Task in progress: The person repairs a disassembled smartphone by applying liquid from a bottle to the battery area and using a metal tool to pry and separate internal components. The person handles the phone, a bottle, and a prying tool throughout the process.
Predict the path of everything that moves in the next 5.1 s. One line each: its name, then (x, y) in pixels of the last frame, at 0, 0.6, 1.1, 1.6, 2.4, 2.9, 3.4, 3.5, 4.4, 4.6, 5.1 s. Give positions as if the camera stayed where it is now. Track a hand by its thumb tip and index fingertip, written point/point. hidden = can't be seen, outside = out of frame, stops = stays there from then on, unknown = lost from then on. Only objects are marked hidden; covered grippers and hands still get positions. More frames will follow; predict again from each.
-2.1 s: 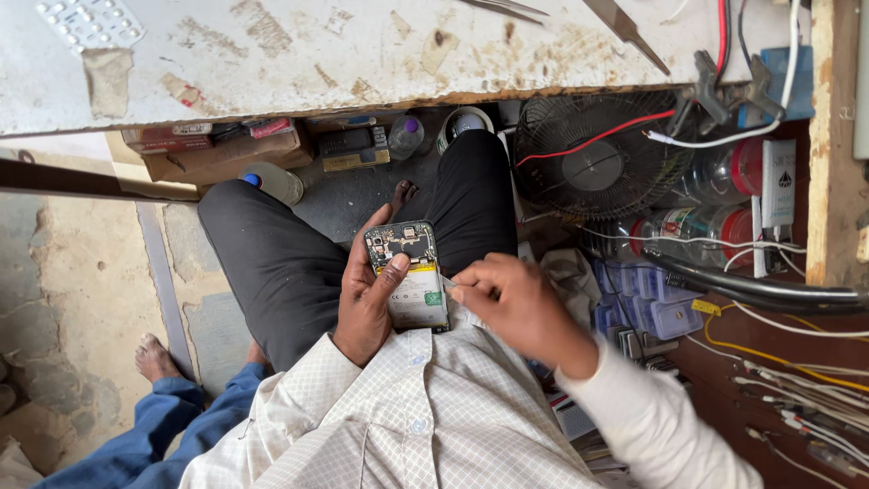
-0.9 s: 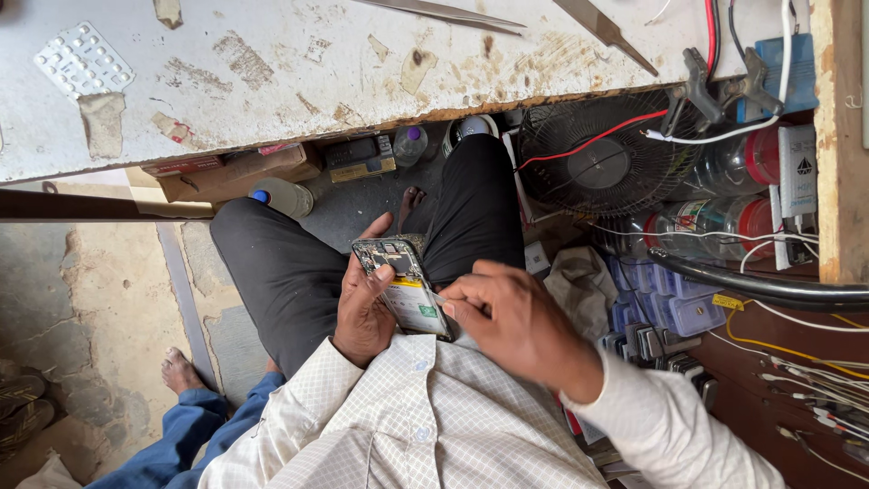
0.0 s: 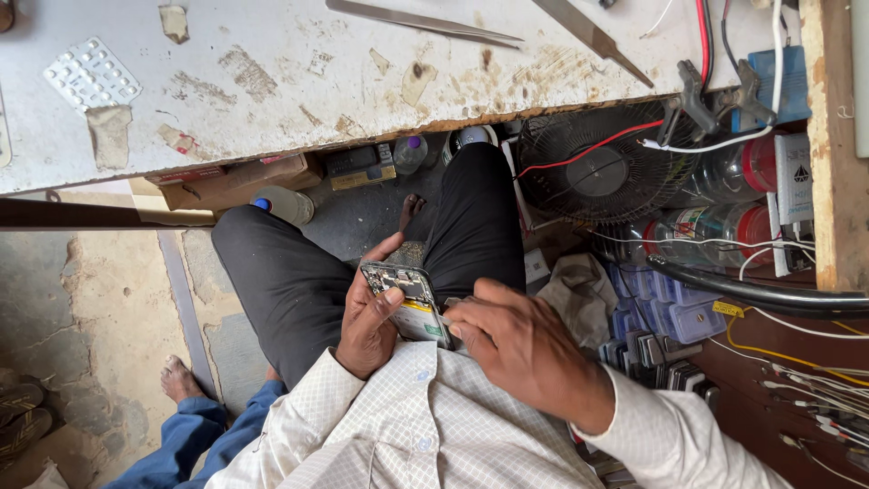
disassembled smartphone: (407, 302) (412, 286) (406, 279) (404, 280) (419, 297) (425, 299) (420, 294) (417, 291) (407, 281) stops
thin metal prying tool: (449, 303) (451, 297) (446, 284) (437, 280) (453, 312) (458, 318) (454, 318) (453, 316) hidden hidden hidden
left hand: (397, 292)/(399, 240) (401, 268)/(391, 228) (395, 262)/(383, 225) (395, 266)/(382, 226) (417, 280)/(412, 236) (424, 280)/(420, 237) (418, 274)/(411, 228) (414, 273)/(409, 228) (402, 260)/(394, 213) (402, 261)/(392, 215) (406, 264)/(401, 219)
right hand: (460, 325)/(459, 318) (460, 311)/(460, 290) (452, 299)/(450, 275) (444, 290)/(445, 276) (461, 326)/(469, 322) (457, 332)/(464, 332) (456, 330)/(464, 328) (452, 330)/(461, 330) (445, 302)/(455, 302) (444, 303)/(453, 306) (450, 316)/(457, 316)

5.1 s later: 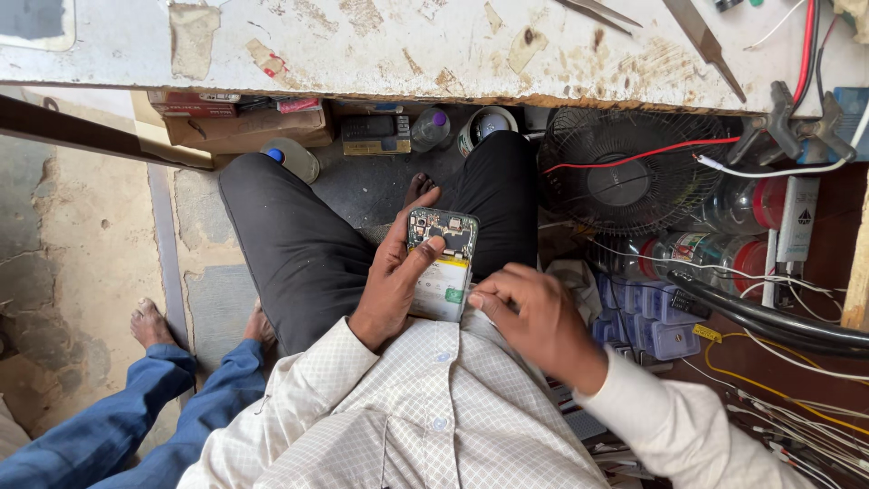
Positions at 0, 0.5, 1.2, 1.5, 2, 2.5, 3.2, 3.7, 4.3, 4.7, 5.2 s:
disassembled smartphone: (439, 264) (438, 257) (434, 268) (439, 265) (435, 260) (428, 260) (413, 266) (423, 268) (433, 268) (422, 268) (431, 271)
thin metal prying tool: hidden (475, 280) hidden hidden hidden (452, 295) (439, 303) (447, 308) (455, 307) (452, 302) (459, 311)
left hand: (440, 241)/(438, 195) (434, 234)/(425, 185) (433, 246)/(431, 198) (437, 244)/(431, 194) (432, 240)/(423, 190) (437, 303)/(381, 199) (435, 313)/(367, 214) (442, 314)/(379, 217) (453, 320)/(387, 212) stops
right hand: (473, 300)/(477, 301) (481, 282)/(485, 286) (464, 296)/(467, 308) (478, 287)/(483, 292) (468, 281)/(481, 283) (458, 300)/(464, 304) (448, 307)/(453, 315) (456, 313)/(463, 311) (475, 317)/(466, 300) (466, 310)/(462, 295) (480, 327)/(472, 306)

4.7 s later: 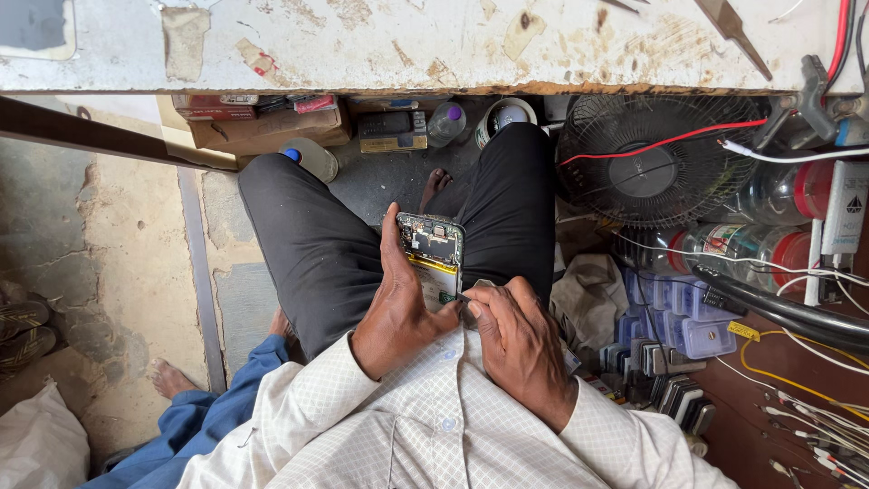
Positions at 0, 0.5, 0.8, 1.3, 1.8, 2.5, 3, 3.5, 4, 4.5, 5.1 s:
disassembled smartphone: (432, 264) (441, 267) (443, 263) (439, 263) (442, 268) (440, 265) (434, 266) (401, 268) stops
thin metal prying tool: (463, 297) (469, 307) (479, 301) (475, 293) (471, 289) (468, 287) (463, 294) (456, 295) (449, 297) (441, 298) (437, 294)
left hand: (465, 311)/(386, 209) (465, 315)/(392, 209) (467, 311)/(394, 207) (475, 305)/(387, 210) (462, 312)/(397, 216) (465, 306)/(391, 212) (458, 308)/(390, 214) (427, 301)/(370, 217) (421, 296)/(362, 224) (431, 292)/(376, 224) (425, 295)/(359, 206)
right hand: (477, 306)/(474, 291) (491, 323)/(483, 302) (497, 328)/(496, 301) (484, 315)/(483, 290) (481, 296)/(488, 294) (479, 291)/(483, 289) (472, 293)/(472, 298) (439, 312)/(447, 305) (433, 301)/(439, 305) (452, 309)/(461, 310) (441, 304)/(446, 307)

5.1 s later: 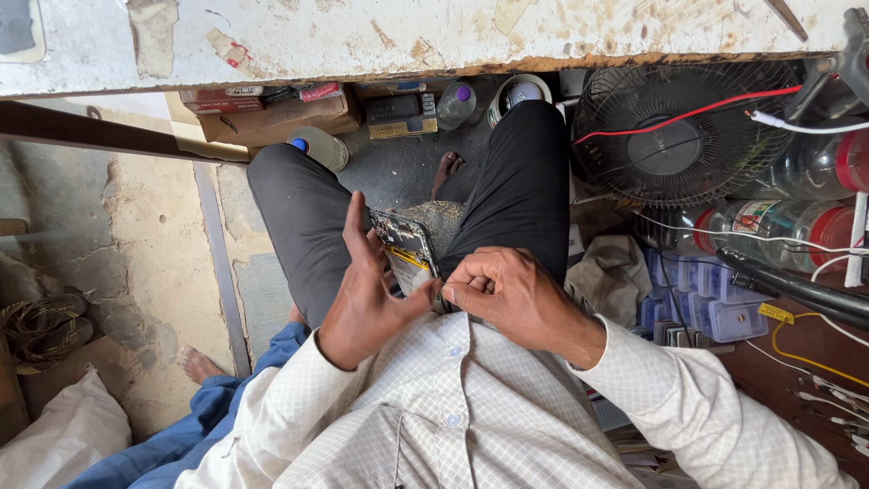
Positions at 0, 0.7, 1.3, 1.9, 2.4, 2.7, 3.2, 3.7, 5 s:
thin metal prying tool: (443, 283) (462, 284) (458, 292) (461, 293) (456, 289) (455, 287) (451, 293) (448, 297) (446, 297)
left hand: (431, 284)/(360, 194) (440, 270)/(406, 192) (430, 250)/(381, 186) (432, 252)/(383, 188) (433, 254)/(388, 196) (432, 254)/(385, 197) (433, 260)/(391, 199) (432, 262)/(393, 200) (426, 262)/(387, 202)
right hand: (446, 293)/(452, 296) (477, 299)/(484, 298) (470, 308)/(478, 306) (471, 307)/(480, 308) (471, 302)/(483, 304) (465, 291)/(469, 293) (463, 298)/(469, 298) stops

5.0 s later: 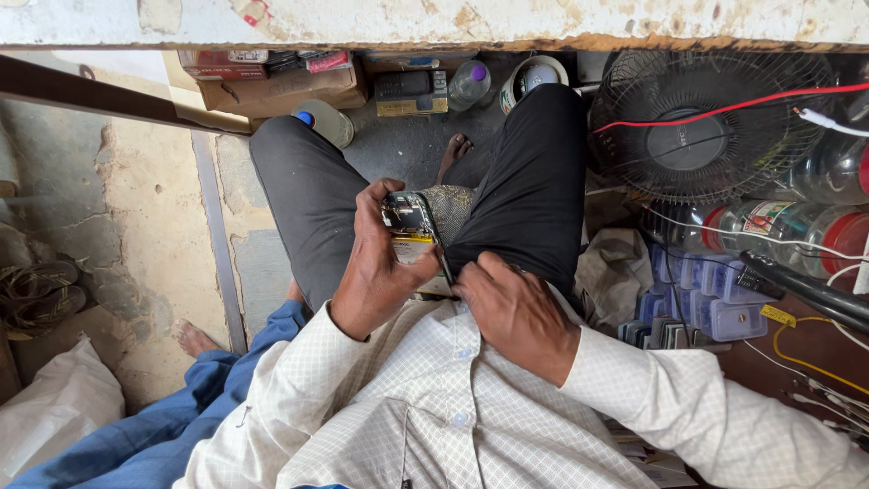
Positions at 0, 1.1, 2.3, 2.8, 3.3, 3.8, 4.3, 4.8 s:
disassembled smartphone: (414, 242) (415, 245) (406, 247) (415, 251) (415, 253) (416, 251) (391, 249) (389, 255)
thin metal prying tool: (454, 288) (448, 280) (440, 271) (441, 276) (446, 274) (449, 275) hidden hidden
left hand: (436, 251)/(398, 186) (433, 252)/(397, 188) (427, 271)/(389, 194) (441, 286)/(386, 183) (446, 285)/(374, 183) (436, 284)/(367, 181) (424, 273)/(369, 193) (411, 278)/(363, 205)
right hand: (466, 291)/(474, 289) (456, 278)/(465, 278) (451, 276)/(457, 277) (452, 282)/(456, 283) (456, 282)/(460, 279) (449, 281)/(455, 283) (436, 288)/(442, 282) (427, 289)/(435, 298)

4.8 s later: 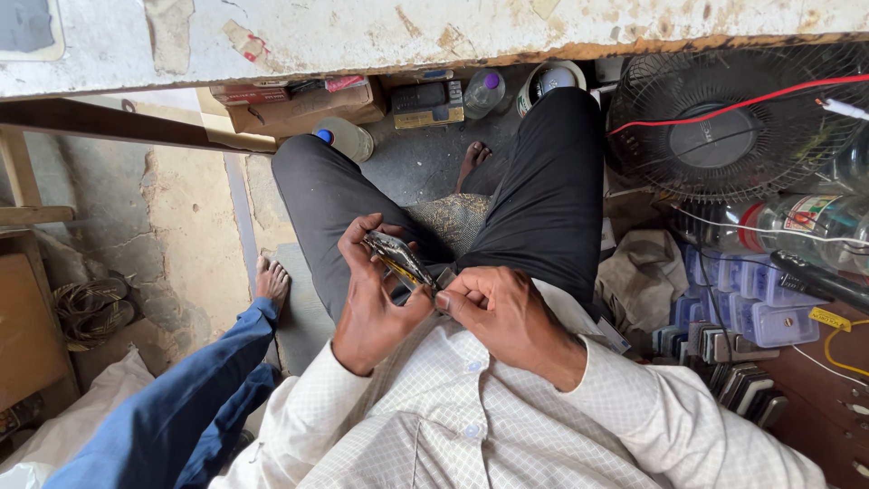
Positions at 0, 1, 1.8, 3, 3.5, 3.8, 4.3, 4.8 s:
disassembled smartphone: (402, 266) (391, 266) (389, 272) (376, 262) (376, 252) (375, 253) (374, 260) (375, 261)
left hand: (425, 289)/(375, 218) (401, 284)/(354, 217) (393, 283)/(348, 218) (395, 280)/(351, 215) (395, 271)/(353, 210) (391, 269)/(353, 211) (384, 271)/(343, 212) (381, 272)/(343, 208)
right hand: (441, 299)/(450, 308) (439, 310)/(450, 324) (440, 318)/(455, 326) (426, 298)/(436, 300) (423, 296)/(432, 290) (418, 286)/(435, 291) (420, 301)/(439, 307) (421, 307)/(444, 318)

